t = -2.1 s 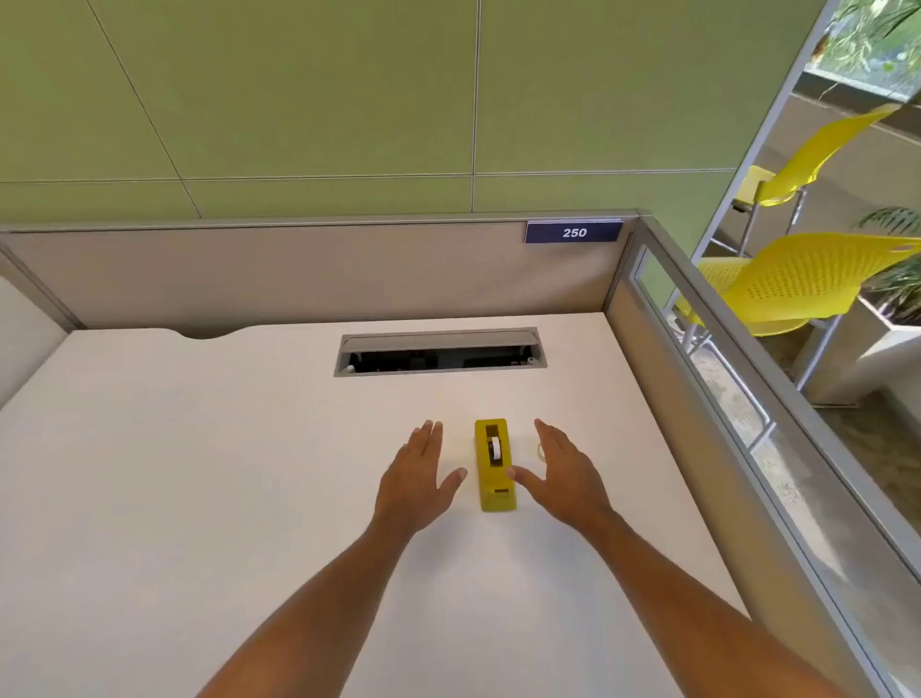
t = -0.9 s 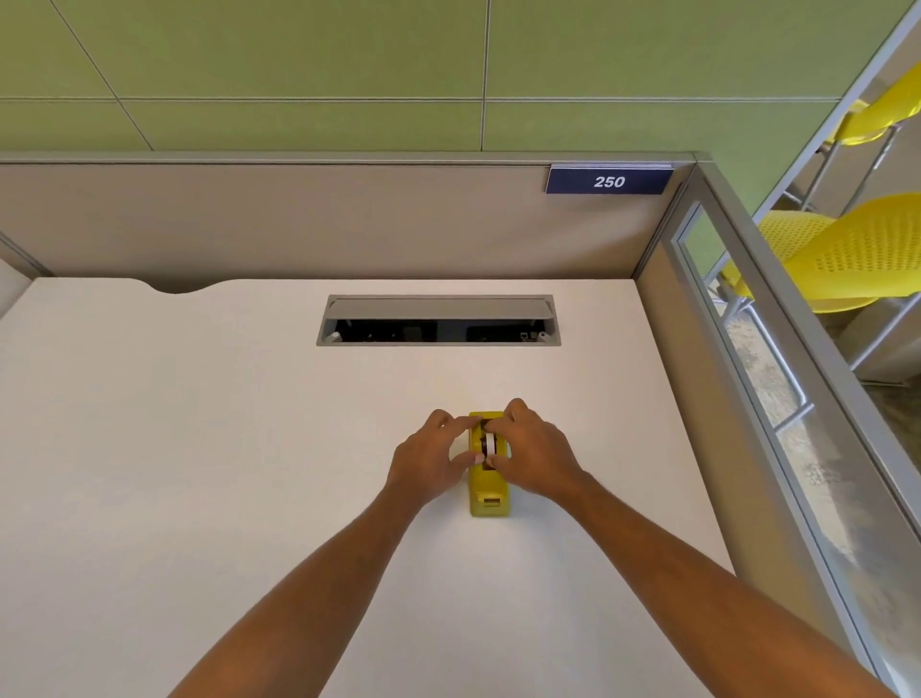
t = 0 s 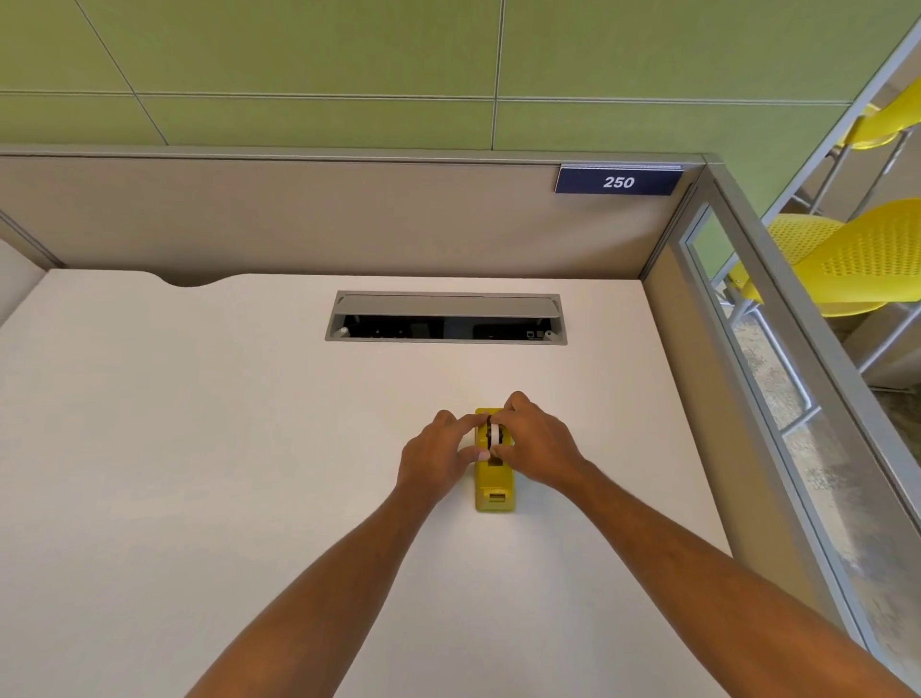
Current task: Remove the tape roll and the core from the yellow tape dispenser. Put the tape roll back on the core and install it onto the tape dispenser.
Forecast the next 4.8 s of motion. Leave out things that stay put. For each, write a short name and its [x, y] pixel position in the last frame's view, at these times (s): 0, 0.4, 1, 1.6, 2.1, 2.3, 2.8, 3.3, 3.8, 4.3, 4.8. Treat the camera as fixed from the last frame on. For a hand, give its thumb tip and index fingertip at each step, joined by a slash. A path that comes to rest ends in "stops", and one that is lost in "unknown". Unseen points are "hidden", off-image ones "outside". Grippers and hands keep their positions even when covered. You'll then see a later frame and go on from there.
white tape roll: [495, 435] [494, 429] [485, 430] [475, 443] [423, 431] [381, 437] [333, 460] stops
black tape core: [491, 435] [490, 430] [492, 431] [482, 446] [483, 449] [485, 451] [489, 453] [491, 449] [515, 443] [514, 442] [502, 438]
left hand: [486, 445]/[480, 414] [485, 446]/[480, 413] [482, 440]/[480, 427] [471, 451]/[476, 435] [426, 435]/[423, 429] [391, 438]/[387, 433] [343, 466]/[338, 457] [433, 461]/[429, 452] [501, 453]/[508, 450] [506, 448]/[506, 440] [497, 445]/[492, 432]
right hand: [493, 444]/[493, 422] [495, 439]/[497, 417] [495, 444]/[484, 424] [487, 460]/[481, 432] [486, 465]/[482, 438] [487, 465]/[483, 440] [491, 465]/[492, 447] [497, 463]/[492, 437] [516, 454]/[523, 444] [516, 448]/[524, 441] [555, 454]/[552, 420]

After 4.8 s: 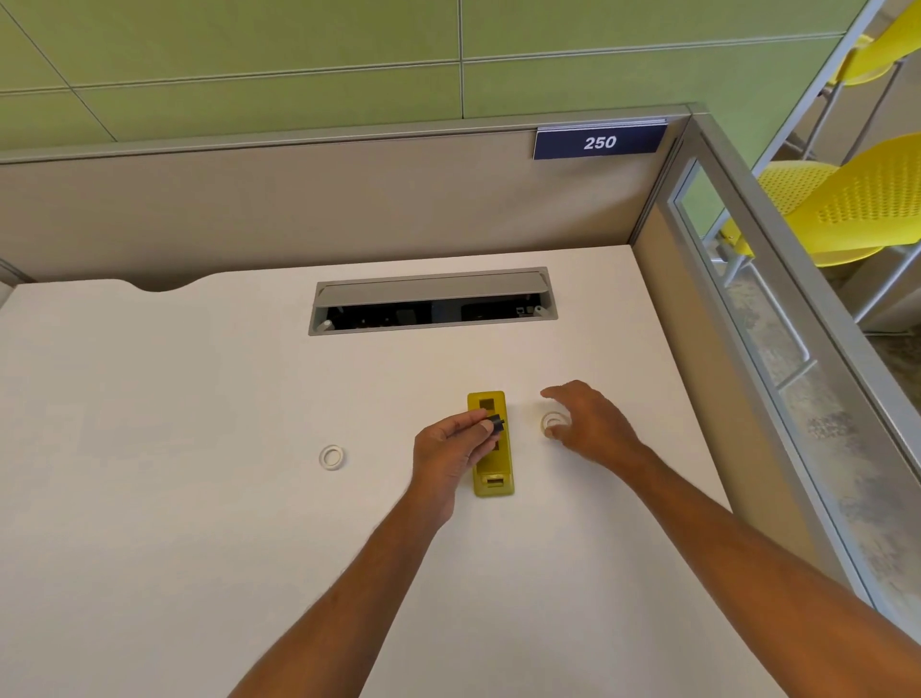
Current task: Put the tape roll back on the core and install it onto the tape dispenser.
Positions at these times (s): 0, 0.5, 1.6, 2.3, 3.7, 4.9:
clear beige tape roll: [554, 423] [554, 415] [495, 421] [492, 418] [488, 415] [491, 423]
left hand: [490, 430]/[484, 417] [489, 429]/[484, 414] [486, 428]/[484, 409] [476, 424]/[481, 406] [448, 433]/[451, 416] [461, 426]/[459, 410]
right hand: [551, 433]/[546, 398] [549, 429]/[545, 409] [494, 434]/[495, 405] [493, 430]/[488, 401] [488, 426]/[484, 396] [493, 438]/[487, 407]

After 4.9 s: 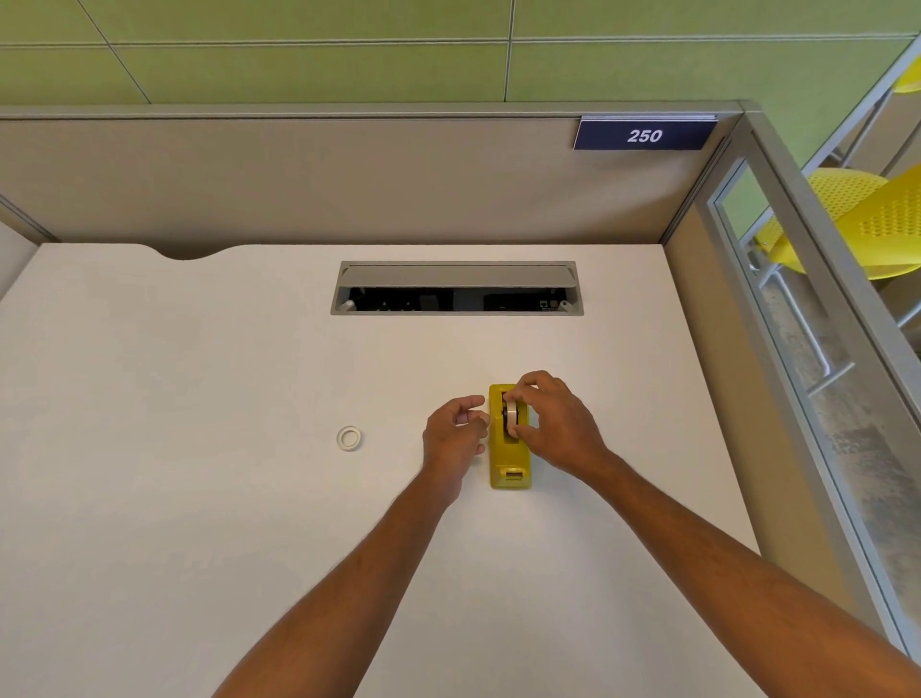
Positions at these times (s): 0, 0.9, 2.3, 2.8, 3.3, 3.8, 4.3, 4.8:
left hand: [482, 416]/[480, 400] [511, 419]/[513, 410] stops
right hand: [513, 431]/[510, 399] [518, 444]/[523, 425] [512, 421]/[518, 432] stops

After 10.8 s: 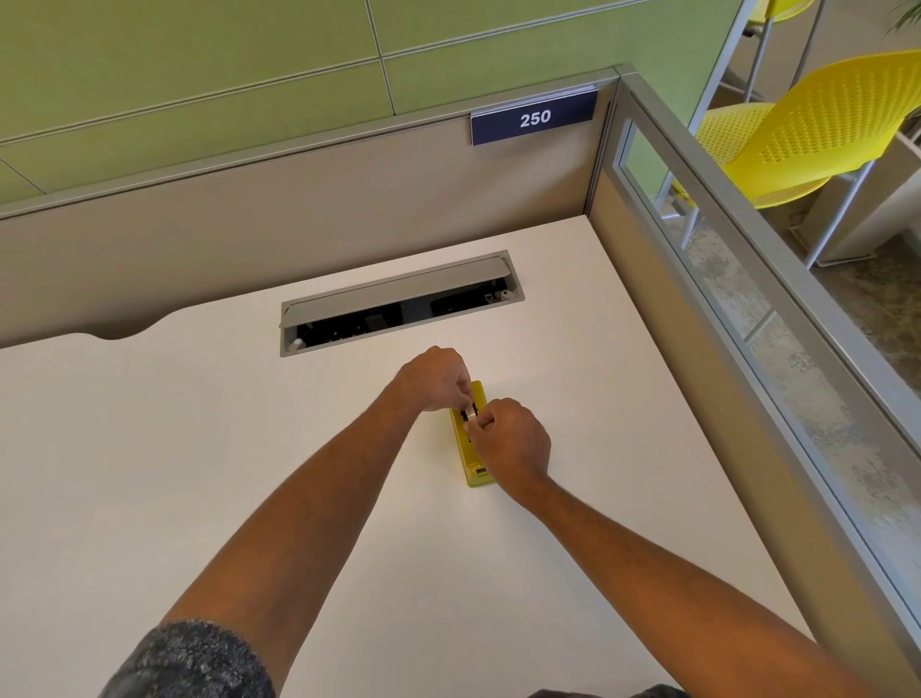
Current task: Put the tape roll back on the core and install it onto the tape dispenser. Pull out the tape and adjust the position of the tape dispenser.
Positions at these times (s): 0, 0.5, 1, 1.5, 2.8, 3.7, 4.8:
left hand: [467, 407]/[464, 402] [467, 409]/[465, 404] [470, 414]/[465, 406] [470, 415]/[466, 406] [452, 422]/[455, 383] [454, 414]/[455, 378] [464, 428]/[471, 411]

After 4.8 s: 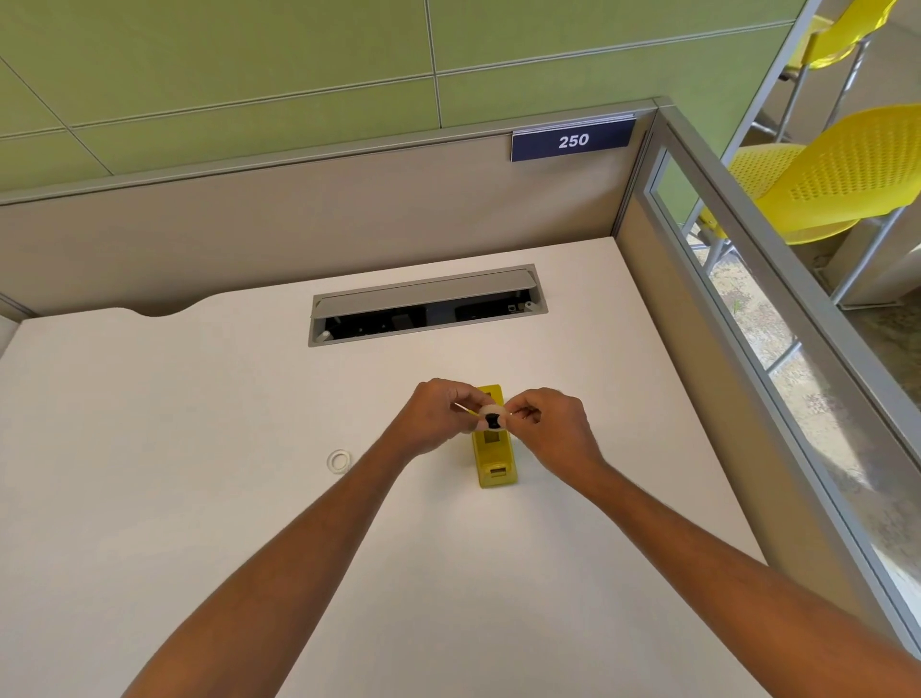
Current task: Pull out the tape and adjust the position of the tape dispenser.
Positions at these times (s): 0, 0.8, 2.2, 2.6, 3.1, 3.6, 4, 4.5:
right hand: [507, 418]/[508, 417] [517, 407]/[504, 397] [498, 413]/[499, 393] [497, 416]/[497, 397] [499, 417]/[496, 400] [498, 417]/[496, 400] [499, 419]/[497, 402] [499, 417]/[497, 412]

